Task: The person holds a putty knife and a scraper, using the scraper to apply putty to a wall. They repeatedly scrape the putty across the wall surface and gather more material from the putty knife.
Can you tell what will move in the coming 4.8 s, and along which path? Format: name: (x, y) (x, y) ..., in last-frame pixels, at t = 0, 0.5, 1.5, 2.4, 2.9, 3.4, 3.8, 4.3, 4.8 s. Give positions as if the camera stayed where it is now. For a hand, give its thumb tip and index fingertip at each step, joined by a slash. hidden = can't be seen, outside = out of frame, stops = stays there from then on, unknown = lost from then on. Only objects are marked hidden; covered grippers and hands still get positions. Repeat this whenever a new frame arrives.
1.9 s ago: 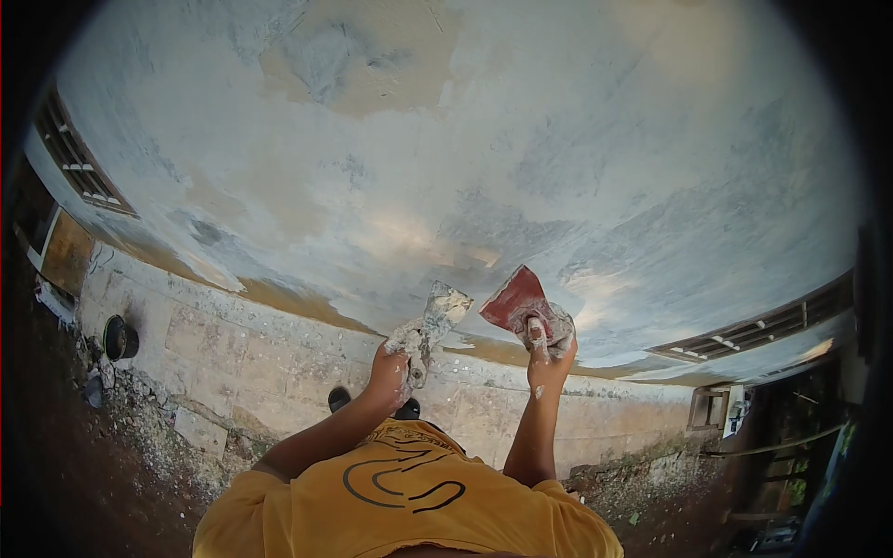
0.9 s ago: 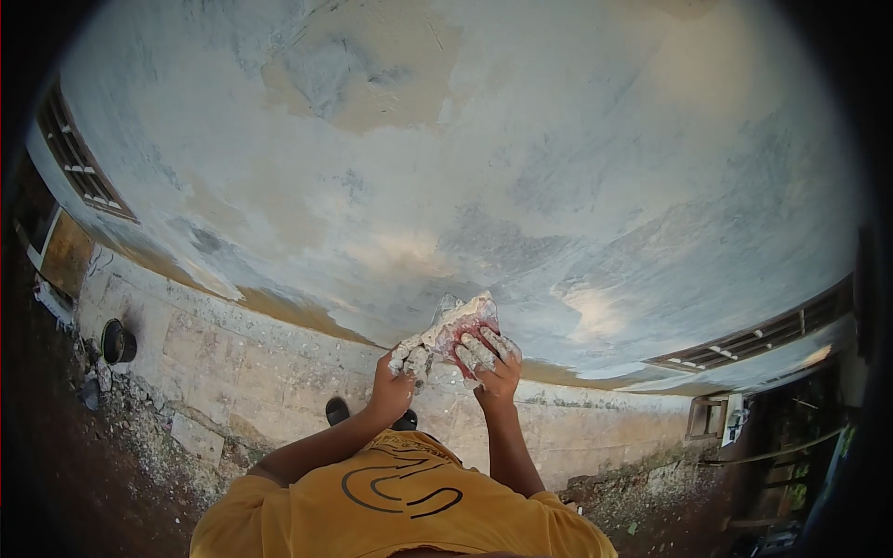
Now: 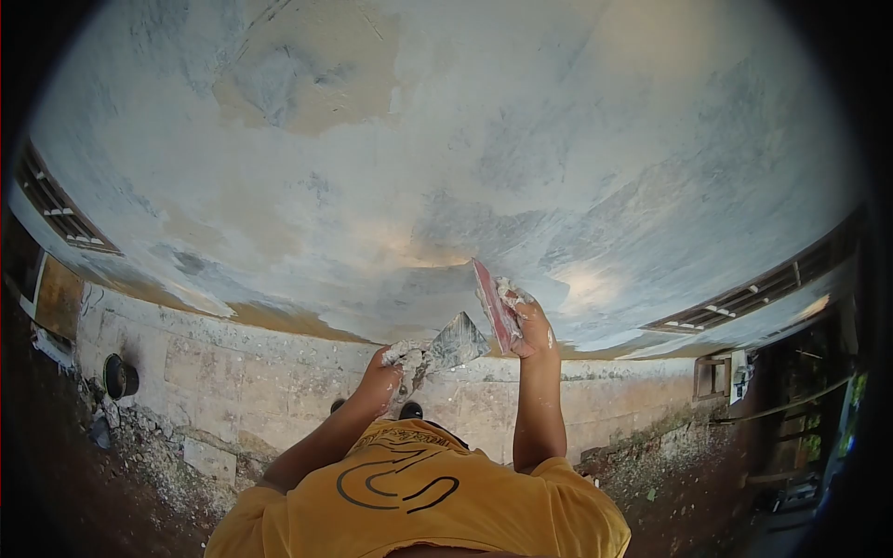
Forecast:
metal putty knife: (449, 347) (442, 356) (431, 346) (429, 315) (420, 329) (419, 333) (419, 334) (421, 341) (434, 339)
red plastic scraper: (497, 306) (473, 333) (494, 308) (506, 313) (462, 310) (458, 315) (456, 311) (453, 312) (480, 300)
left hand: (403, 370)/(399, 343) (404, 375)/(406, 350) (393, 370)/(391, 349) (409, 344)/(413, 327) (408, 359)/(410, 342) (408, 365)/(412, 342) (406, 366)/(409, 348) (410, 372)/(417, 347) (411, 376)/(418, 350)
right hand: (512, 297)/(496, 279) (488, 325)/(472, 303) (501, 304)/(495, 286) (511, 352)/(505, 332) (481, 340)/(473, 335) (479, 345)/(472, 343) (473, 344)/(463, 335) (460, 336)/(455, 325) (485, 324)/(489, 299)

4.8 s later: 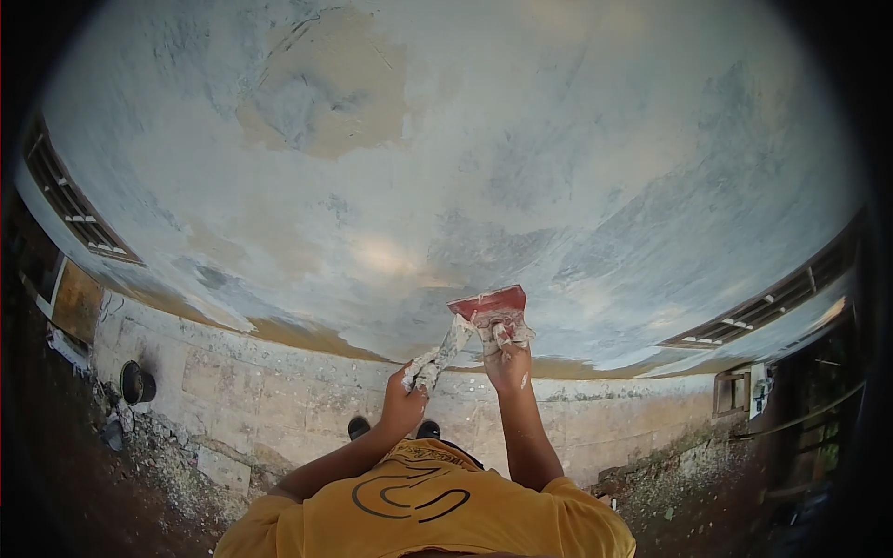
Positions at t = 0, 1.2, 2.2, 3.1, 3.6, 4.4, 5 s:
metal putty knife: (448, 349) (430, 341) (438, 336) (409, 336) (374, 334) (428, 330) (413, 319)
red plastic scraper: (493, 311) (467, 316) (570, 241) (408, 74) outside hidden hidden
left hand: (425, 384)/(432, 359) (421, 366)/(426, 341) (418, 368)/(426, 343) (394, 371)/(398, 345) (363, 364)/(365, 348) (403, 362)/(400, 343) (400, 334)/(400, 310)
right hand: (497, 334)/(502, 309) (490, 331)/(488, 311) (580, 275)/(587, 249) (410, 143)/(389, 122) (578, 33)/(567, 5) unknown

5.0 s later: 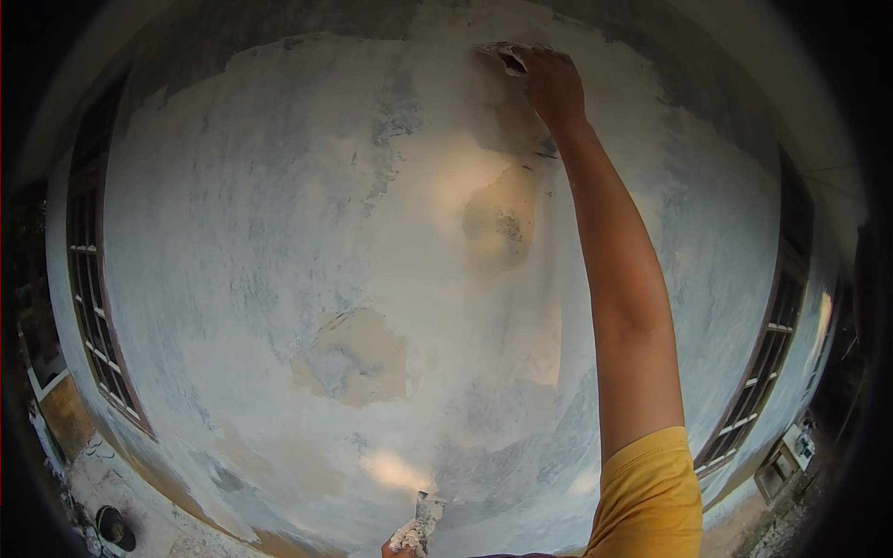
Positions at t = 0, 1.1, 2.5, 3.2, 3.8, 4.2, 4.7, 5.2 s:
metal putty knife: (424, 519) (422, 518) (453, 536) (461, 538) (457, 536) (470, 534) (476, 539) (481, 537)
red plastic scraper: (508, 54) (569, 143) (517, 193) (546, 160) (583, 132) (529, 196) (593, 146) (511, 246)
left hand: (415, 528)/(413, 514) (415, 534)/(413, 519) (435, 554)/(429, 542) outside/(440, 545) (443, 554)/(447, 542) (453, 544)/(456, 534) (462, 554)/(467, 545) (467, 553)/(471, 543)
right hand: (537, 71)/(518, 50) (593, 173)/(573, 152) (501, 219)/(502, 216) (556, 195)/(548, 174) (589, 168)/(575, 140) (532, 232)/(521, 213) (602, 176)/(585, 148) (520, 274)/(507, 257)

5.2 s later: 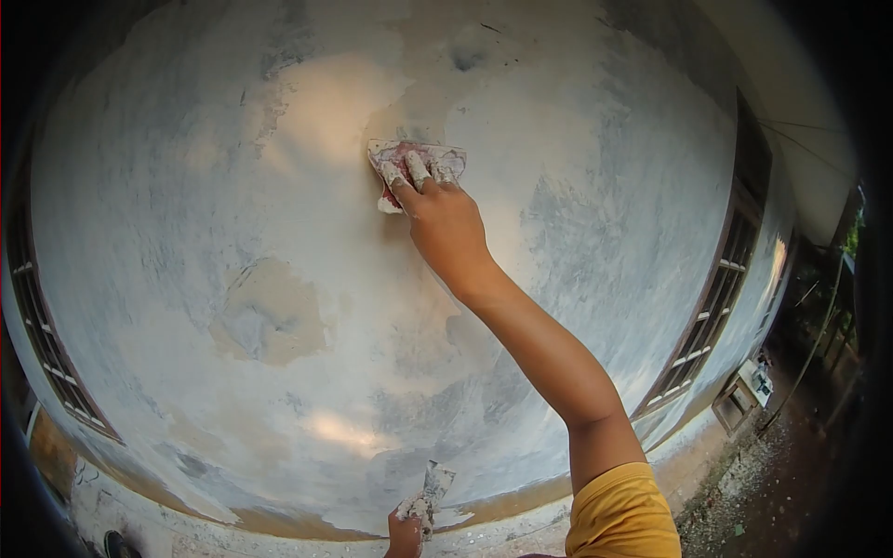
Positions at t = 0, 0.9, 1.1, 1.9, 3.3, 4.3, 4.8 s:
metal putty knife: (434, 490) (453, 482) (444, 485) (434, 485) (408, 503) (387, 495) (393, 502)
red plastic scraper: (414, 167) (444, 85) (552, 30) (533, 14) (319, 374) (450, 453) (420, 503)
left hand: (423, 508)/(425, 498) (441, 510)/(437, 502) (439, 496)/(435, 490) (434, 498)/(428, 493) (403, 521)/(404, 505) (375, 515)/(378, 505) (384, 533)/(383, 516)
right hand: (428, 199)/(410, 180) (487, 107)/(467, 79) (556, 58)/(548, 29) (539, 43)/(534, 14) (314, 404)/(312, 398) (466, 463)/(467, 449) (446, 496)/(430, 487)

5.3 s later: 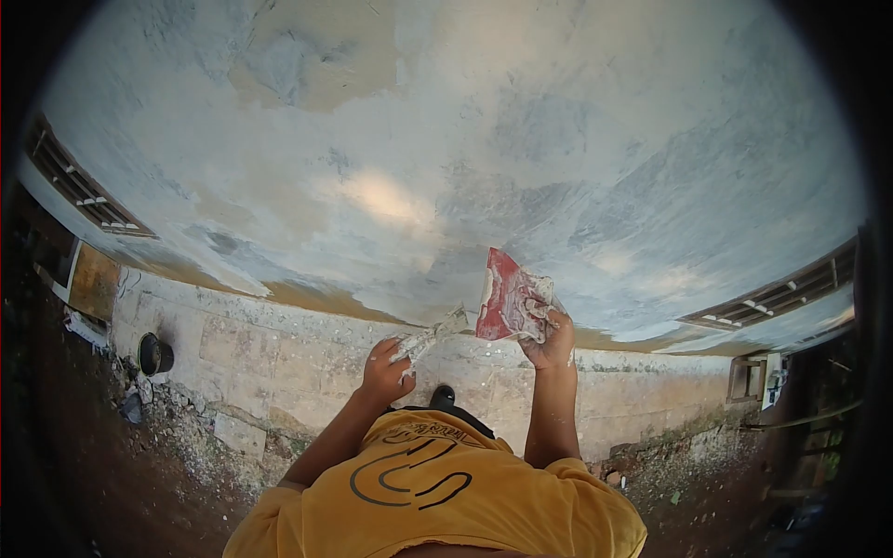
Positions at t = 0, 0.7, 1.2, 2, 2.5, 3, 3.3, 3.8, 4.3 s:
metal putty knife: (435, 333) (435, 318) (435, 328) (427, 324) (421, 317) (438, 337) (412, 319) (427, 324) (427, 318)
red plastic scraper: (509, 299) (493, 287) (491, 311) (460, 311) (480, 299) (475, 324) (497, 295) (484, 310) (482, 293)
left hand: (406, 368)/(413, 354) (407, 345)/(412, 330) (406, 356)/(415, 338) (409, 354)/(414, 332) (405, 353)/(406, 332) (408, 372)/(415, 353) (404, 355)/(406, 337) stops
right hand: (539, 311)/(530, 283) (505, 302)/(503, 289) (501, 325)/(493, 315) (496, 338)/(480, 321) (503, 322)/(497, 305) (505, 327)/(492, 308) (523, 305)/(516, 284) (483, 311)/(482, 304) (492, 304)/(488, 295)

